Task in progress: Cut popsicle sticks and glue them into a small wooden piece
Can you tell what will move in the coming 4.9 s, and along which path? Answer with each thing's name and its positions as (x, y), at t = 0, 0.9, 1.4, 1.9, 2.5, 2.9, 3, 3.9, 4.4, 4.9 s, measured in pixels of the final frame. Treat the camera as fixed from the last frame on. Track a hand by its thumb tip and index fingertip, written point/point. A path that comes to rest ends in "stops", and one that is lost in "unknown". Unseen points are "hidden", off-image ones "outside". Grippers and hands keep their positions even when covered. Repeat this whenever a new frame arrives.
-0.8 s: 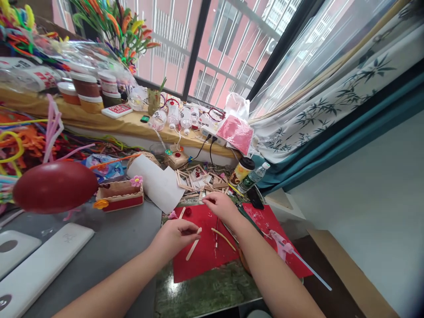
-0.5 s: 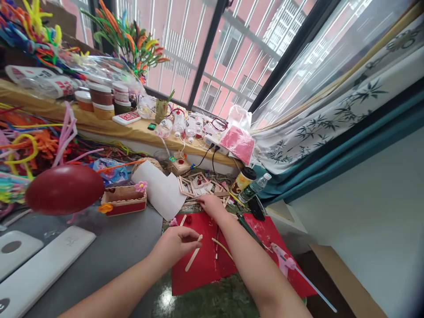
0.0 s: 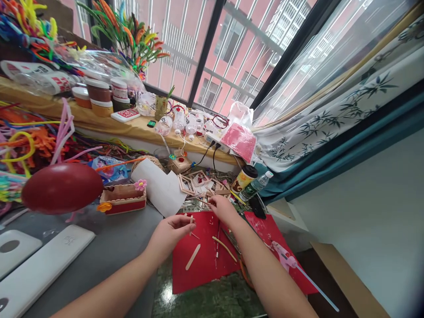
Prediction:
small stack of popsicle sticks: (191, 221) (194, 228) (201, 239) (199, 234) (199, 233) (197, 231) (197, 230) (196, 239) (198, 242) (203, 240)
long popsicle stick: (205, 202) (208, 221) (203, 220) stops
left hand: (196, 225)/(195, 222) (200, 230)/(197, 231) (206, 246)/(201, 242) (203, 240)/(199, 238) (203, 239)/(198, 237) (202, 236)/(198, 235) (201, 235)/(198, 234) (200, 234)/(199, 236) (203, 243)/(199, 244) (200, 242)/(202, 243)
right hand: (209, 205)/(207, 203) (214, 226)/(214, 226) (205, 197)/(204, 196) (204, 195)/(204, 197) (216, 201)/(212, 201) (214, 200)/(212, 200) (215, 199)/(212, 199) (202, 225)/(202, 219) (202, 235)/(202, 228) (200, 243)/(200, 237)

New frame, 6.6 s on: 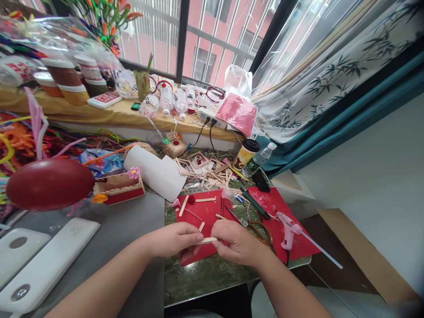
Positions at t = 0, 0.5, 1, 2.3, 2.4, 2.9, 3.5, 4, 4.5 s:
orange-handled scissors: (253, 230) (253, 230) (253, 230) (262, 241) (256, 244) (229, 231) (220, 247) stops
small stack of popsicle sticks: (207, 240) (207, 239) (207, 236) (196, 206) (196, 206) (199, 211) (201, 222) (201, 225) (199, 229)
left hand: (206, 235)/(195, 255) (202, 237)/(194, 252) (209, 242)/(201, 250) (196, 210)/(191, 223) (196, 210)/(193, 222) (197, 217)/(194, 228) (203, 225)/(200, 238) (202, 227)/(194, 240) (199, 230)/(194, 246)
right hand: (214, 242)/(213, 251) (214, 241)/(216, 249) (210, 240)/(217, 245) (250, 242)/(250, 235) (245, 245)/(239, 235) (232, 270)/(217, 216) (226, 290)/(210, 228) (214, 276)/(208, 229) (210, 263)/(205, 238)

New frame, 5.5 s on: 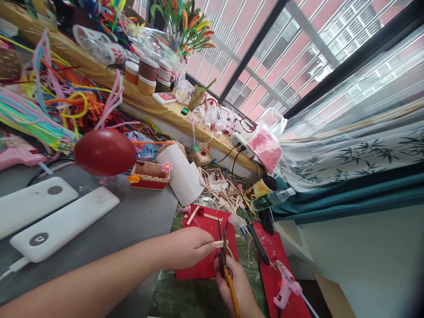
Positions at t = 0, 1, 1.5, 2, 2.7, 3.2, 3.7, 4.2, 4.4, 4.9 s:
orange-handled scissors: (227, 270) (245, 259) (250, 259) (244, 255) (250, 261) (253, 260) (251, 270) (250, 270) (251, 271) (246, 277)
small stack of popsicle sticks: (217, 244) (227, 252) (222, 261) (226, 242) (221, 252) (222, 244) (219, 242) (221, 231) (223, 232) (225, 242)
left hand: (223, 243)/(206, 259) (233, 256)/(229, 276) (222, 274)/(220, 275) (222, 252)/(223, 246) (227, 254)/(222, 242) (222, 249)/(208, 257) (213, 244)/(206, 249) (218, 233)/(205, 244) (221, 232)/(207, 246) (224, 246)/(210, 257)
right hand: (215, 279)/(212, 270) (224, 257)/(223, 250) (228, 262)/(225, 258) (228, 255)/(218, 249) (226, 260)/(229, 258) (230, 273)/(231, 258) (231, 286)/(228, 251) (227, 272)/(222, 243) (240, 292)/(226, 245) (230, 310)/(220, 258)

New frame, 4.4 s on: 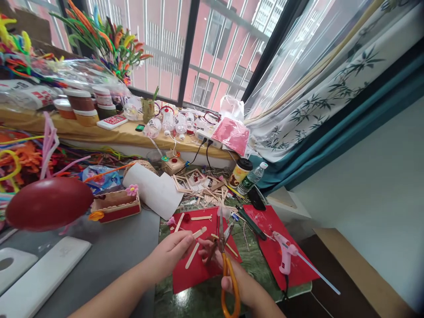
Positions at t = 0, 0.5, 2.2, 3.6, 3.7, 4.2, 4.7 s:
orange-handled scissors: (225, 261) (215, 270) (214, 267) (252, 249) stops
small stack of popsicle sticks: (198, 233) (198, 244) (174, 250) (204, 268) (206, 257) (214, 254) (213, 255)
left hand: (194, 235)/(186, 253) (197, 247)/(190, 263) (193, 243)/(183, 262) (202, 273)/(191, 275) (199, 271)/(189, 266) (193, 268)/(192, 265) (192, 274)/(193, 275)
right hand: (222, 285)/(207, 244) (207, 308)/(201, 260) (198, 272)/(198, 277) (207, 271)/(206, 273) (211, 265)/(210, 266) (216, 262)/(214, 262) (214, 261)/(214, 265)

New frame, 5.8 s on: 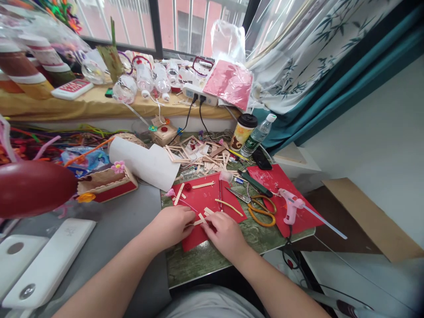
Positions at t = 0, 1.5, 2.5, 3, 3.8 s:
pink hot glue gun: (291, 203) (291, 203) (291, 203) (296, 204) (274, 213)
left hand: (191, 224)/(188, 227) (195, 223)/(192, 225) (196, 222)/(192, 218) (191, 225)/(189, 225) (191, 225)/(187, 226)
right hand: (205, 224)/(204, 224) (261, 189)/(258, 186) (277, 227)/(280, 236) (286, 204)/(287, 205) (268, 214)/(266, 215)

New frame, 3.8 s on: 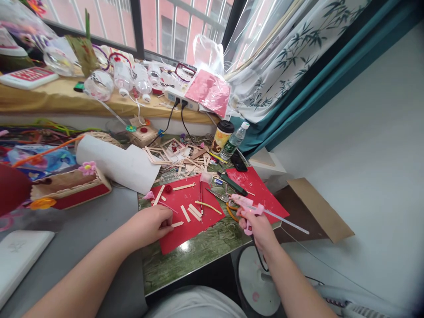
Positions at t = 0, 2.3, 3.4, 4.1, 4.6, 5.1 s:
pink hot glue gun: (248, 209) hidden hidden (251, 201) stops
short popsicle stick: (193, 214) (193, 214) (193, 214) (193, 214) (193, 216) (187, 228)
left hand: (171, 227)/(166, 228) (163, 228)/(160, 229) (163, 228)/(161, 229) (166, 226)/(162, 229) (163, 229)/(163, 230) (160, 229)/(160, 230)

